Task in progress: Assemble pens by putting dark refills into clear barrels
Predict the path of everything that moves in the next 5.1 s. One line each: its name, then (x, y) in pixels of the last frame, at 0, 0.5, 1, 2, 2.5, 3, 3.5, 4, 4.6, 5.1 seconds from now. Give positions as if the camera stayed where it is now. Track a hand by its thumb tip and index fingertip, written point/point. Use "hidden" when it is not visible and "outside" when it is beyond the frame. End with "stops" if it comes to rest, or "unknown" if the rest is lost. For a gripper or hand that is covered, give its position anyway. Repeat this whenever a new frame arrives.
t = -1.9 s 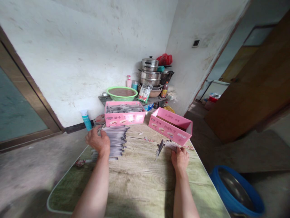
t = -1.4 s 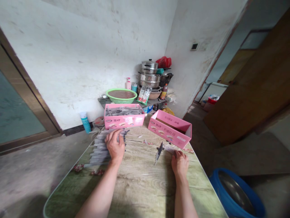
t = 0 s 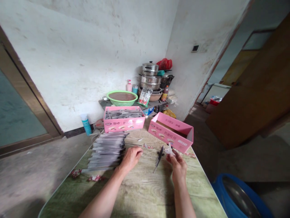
clear pen barrel: (170, 150) (172, 155) (170, 156) (185, 157) (179, 155) (177, 157) (173, 156) (173, 155) (168, 155) (166, 155)
left hand: (141, 153)/(145, 154) (159, 160)/(160, 159) (153, 159)/(153, 160) (150, 161)/(154, 160) (149, 160)/(153, 160) (150, 154)/(155, 150) (157, 152)/(158, 154) (157, 158)/(156, 156) stops
right hand: (172, 154)/(172, 152) (172, 154)/(172, 154) (170, 154)/(172, 155) (184, 155)/(185, 157) (180, 154)/(180, 157) (179, 155)/(179, 156) (176, 155)/(176, 155) (175, 154)/(176, 156) (171, 154)/(172, 156) (168, 154)/(171, 157)

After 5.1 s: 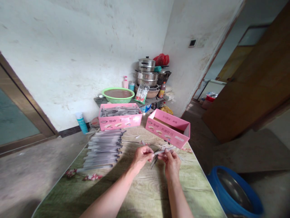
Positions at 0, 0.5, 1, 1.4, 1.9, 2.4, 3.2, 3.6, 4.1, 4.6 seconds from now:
clear pen barrel: (164, 151) (164, 152) (164, 152) (163, 152) (165, 152) (161, 152) (151, 154) (151, 155) (148, 153) (90, 139)
small clear pen cap: hidden hidden hidden (143, 143) (143, 143) (143, 145) (146, 148) (148, 150) (141, 144) hidden
left hand: (155, 155)/(153, 154) (154, 151)/(154, 150) (154, 151)/(153, 148) (156, 158)/(153, 148) (143, 147)/(146, 138) (144, 149)/(146, 149) (147, 146)/(149, 145) (150, 146)/(151, 146) (142, 140)/(142, 138) (95, 145)/(96, 142)
right hand: (166, 150)/(168, 153) (166, 150)/(168, 154) (165, 149)/(168, 153) (165, 150)/(167, 153) (166, 150)/(168, 154) (162, 150)/(159, 148) (153, 157)/(150, 156) (154, 156)/(155, 164) (155, 153)/(153, 156) (178, 151)/(176, 151)

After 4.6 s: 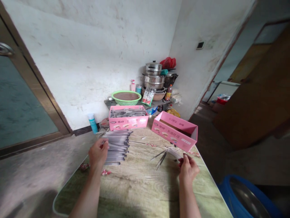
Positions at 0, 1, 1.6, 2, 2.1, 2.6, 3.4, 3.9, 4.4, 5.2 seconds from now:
clear pen barrel: (178, 157) (176, 151) (185, 158) (184, 156) (185, 156) (186, 155) (184, 155) (180, 154) (179, 155) (183, 155)
left hand: (106, 143)/(106, 141) (141, 149)/(143, 148) (152, 157)/(153, 159) (155, 158)/(154, 158) (156, 158)/(155, 158) (157, 159)/(156, 159) (157, 158)/(155, 158) (158, 158)/(156, 159) (157, 159)/(158, 156) (153, 161)/(154, 163)
right hand: (184, 154)/(183, 154) (179, 156)/(178, 157) (187, 156)/(187, 161) (186, 156)/(185, 157) (185, 155)/(185, 155) (184, 155)/(185, 154) (181, 154)/(182, 154) (177, 154)/(178, 154) (178, 154)/(178, 153) (181, 155)/(182, 154)

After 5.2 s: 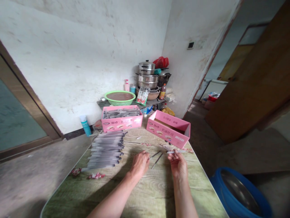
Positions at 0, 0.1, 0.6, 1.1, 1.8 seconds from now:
clear pen barrel: (176, 152) (176, 152) (179, 154) (179, 154) (169, 152)
left hand: (148, 160)/(149, 161) (147, 159)/(148, 161) (149, 156)/(151, 158) (169, 157)/(171, 159) (156, 156)/(156, 155)
right hand: (175, 152)/(175, 150) (175, 151)/(175, 151) (182, 153)/(183, 155) (183, 153)/(185, 156) (168, 150)/(170, 151)

